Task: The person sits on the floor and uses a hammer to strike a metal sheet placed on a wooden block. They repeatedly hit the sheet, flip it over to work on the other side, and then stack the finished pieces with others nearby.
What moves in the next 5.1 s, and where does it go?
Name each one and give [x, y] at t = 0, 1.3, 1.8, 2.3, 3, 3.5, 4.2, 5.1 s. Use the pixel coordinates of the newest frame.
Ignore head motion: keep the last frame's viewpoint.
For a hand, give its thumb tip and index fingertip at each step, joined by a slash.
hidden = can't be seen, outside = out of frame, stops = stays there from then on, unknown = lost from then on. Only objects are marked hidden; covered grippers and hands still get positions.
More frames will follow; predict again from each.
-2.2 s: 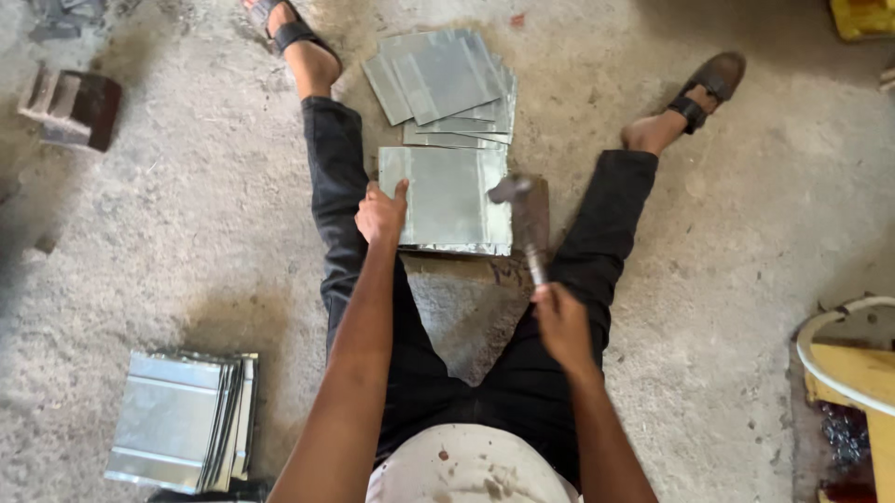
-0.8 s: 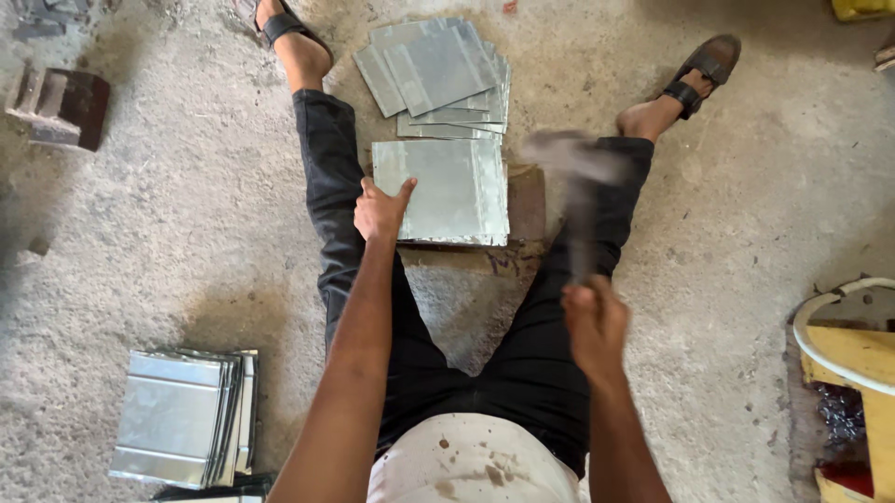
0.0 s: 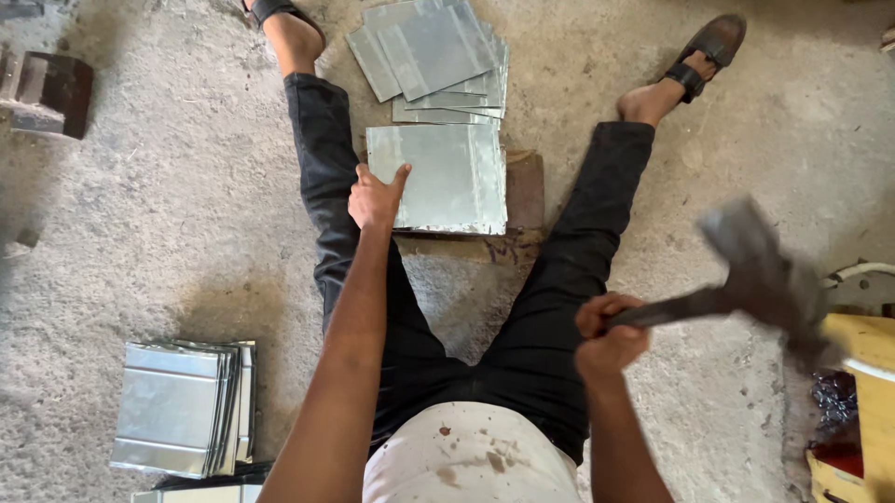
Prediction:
ball-peen hammer: [734, 293] [652, 247] [672, 163] [562, 150] [680, 139] [594, 136] [622, 187] [560, 203]
square metal sheet: [435, 177] [435, 198] [433, 206] [429, 214] [430, 210] [415, 199] [410, 184] [410, 179]
left hand: [411, 169]/[367, 176] [410, 187]/[367, 194] [407, 194]/[365, 202] [404, 200]/[362, 207] [403, 201]/[362, 209] [388, 189]/[350, 200] [385, 173]/[345, 188] [385, 174]/[345, 188]
right hand: [628, 335]/[609, 312] [579, 283]/[570, 270] [611, 258]/[591, 250] [568, 242]/[556, 247] [607, 236]/[588, 231] [594, 243]/[574, 252] [602, 280]/[584, 284] [554, 273]/[547, 281]

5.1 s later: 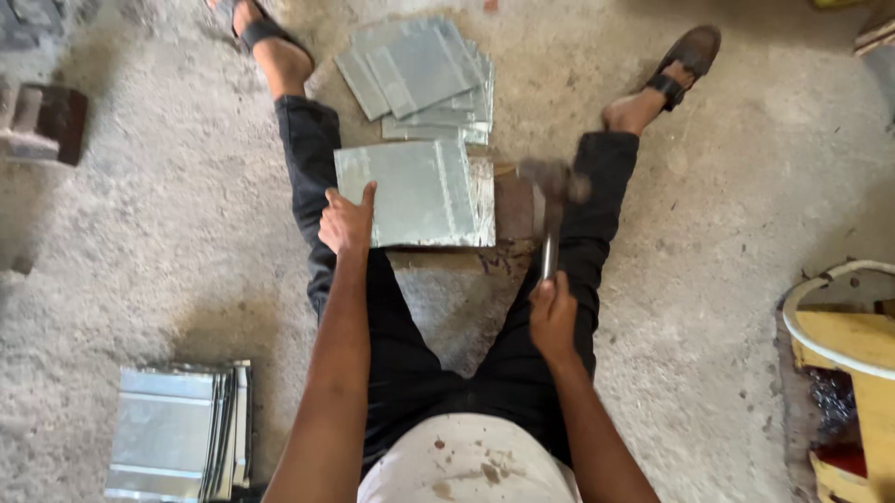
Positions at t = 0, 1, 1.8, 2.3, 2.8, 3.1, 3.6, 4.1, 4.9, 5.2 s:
ball-peen hammer: [552, 212] [511, 227] [526, 257] [527, 216] [510, 274] stops
square metal sheet: [406, 193] [398, 191] [407, 100] [407, 100] [407, 100] [407, 100] [407, 100] [407, 100] [415, 130] [428, 124]
left hand: [377, 188]/[339, 203] [356, 185]/[328, 198] [355, 147]/[320, 149] [367, 188]/[354, 182] [384, 216]/[357, 206] [400, 290]/[380, 273] [366, 357]/[347, 330] unknown
right hand: [545, 281]/[539, 289] [532, 283]/[526, 299] [543, 306]/[534, 329] [503, 269]/[512, 267] [503, 269]/[527, 252] [511, 289]/[538, 270] [522, 306]/[549, 280] [477, 121]/[490, 81] [447, 137]/[477, 114] [466, 132]/[486, 120]

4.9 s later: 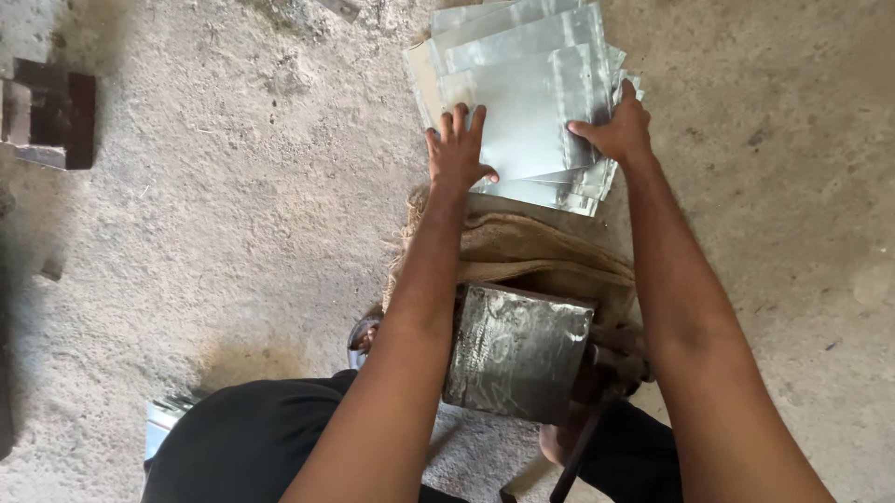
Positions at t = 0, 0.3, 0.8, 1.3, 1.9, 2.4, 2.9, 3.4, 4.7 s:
square metal sheet: [524, 115] [545, 112] [484, 133] [416, 173] [409, 169] [418, 172] [426, 178] [429, 189] hidden
stack of metal sheets: [529, 119] [529, 119] [529, 119] [529, 119] [529, 119] [529, 119] [529, 119] [529, 119] [438, 164]
left hand: [493, 182]/[479, 104] [501, 172]/[462, 102] [426, 45]/[400, 56] [393, 117]/[352, 71] [403, 127]/[355, 87] [403, 94]/[391, 82] [402, 83]/[387, 66] [405, 86]/[396, 74] [417, 79]/[405, 71]
right hand: [570, 129]/[623, 86] [600, 135]/[635, 107] [513, 151]/[520, 141] [497, 198]/[499, 140] [532, 122]/[551, 34] [537, 123]/[558, 49] [553, 170]/[579, 167] [548, 176]/[578, 147] [483, 140]/[492, 106]

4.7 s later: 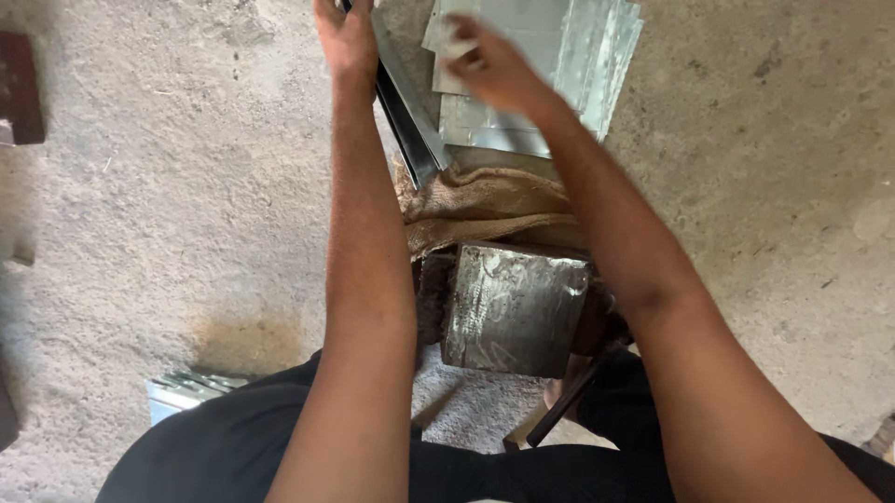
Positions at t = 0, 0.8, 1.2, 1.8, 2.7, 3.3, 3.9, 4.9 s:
stack of metal sheets: [403, 105] [416, 113] [409, 113] [412, 81] [399, 113] [385, 113] [394, 109] [403, 94]
left hand: outside outside outside outside outside [361, 6]/outside outside outside
right hand: [453, 69]/[461, 23] [566, 88]/[596, 44] [487, 85]/[501, 69] [446, 40]/[453, 38] [555, 95]/[574, 66] [524, 123]/[531, 101] [444, 36]/outside [563, 101]/[579, 9]

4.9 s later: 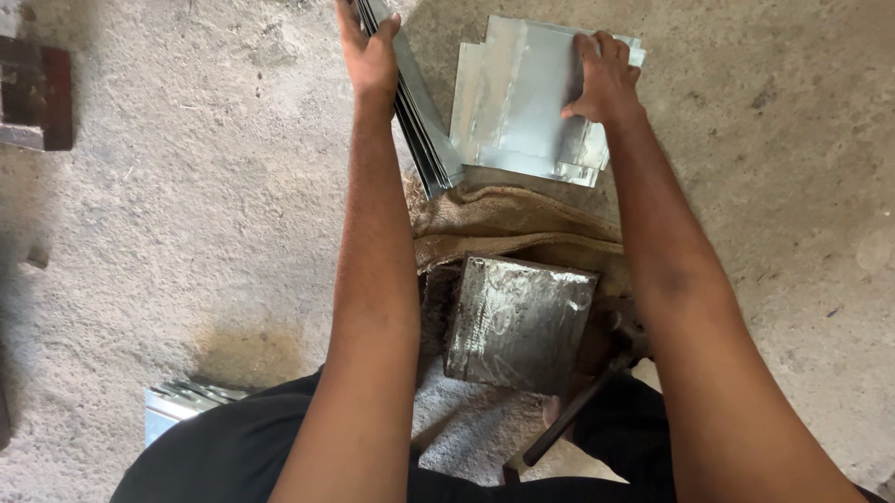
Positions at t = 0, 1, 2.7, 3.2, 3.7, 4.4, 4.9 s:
stack of metal sheets: [417, 105] [422, 119] hidden [432, 119] [425, 112] stops
square metal sheet: hidden hidden hidden hidden hidden [546, 107] [549, 141]
left hand: [394, 21]/outside [394, 31]/[365, 1] unknown
right hand: [564, 121]/[579, 36] [568, 125]/[585, 104] [484, 32]/[497, 40] [505, 62]/[523, 65] [459, 68]/[457, 79] [562, 113]/[586, 6] [558, 144]/[561, 116]

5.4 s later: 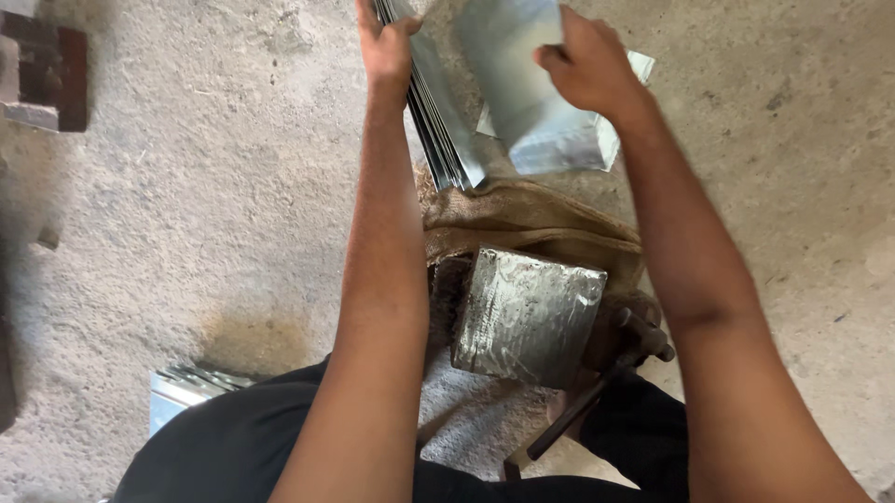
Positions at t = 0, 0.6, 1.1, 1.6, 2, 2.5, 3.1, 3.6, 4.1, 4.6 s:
stack of metal sheets: [436, 105] [439, 98] [441, 96] [450, 101] [452, 99] [450, 100] [439, 91] [428, 91] [430, 91] [556, 77]
square metal sheet: [601, 112] [601, 112] [572, 86] [524, 51] hidden hidden hidden hidden hidden hidden
left hand: [414, 21]/outside outside [420, 0]/outside [428, 8]/outside [419, 2]/outside [415, 2]/outside outside outside outside outside/[429, 3]
right hand: [540, 55]/[549, 27] [487, 42]/[504, 20] [577, 88]/[598, 61] [497, 4]/[504, 6] [489, 115]/[476, 76] [459, 190]/[481, 106] [464, 178]/[480, 114] [456, 184]/[471, 134] [486, 165]/[489, 119] [600, 133]/[608, 94]

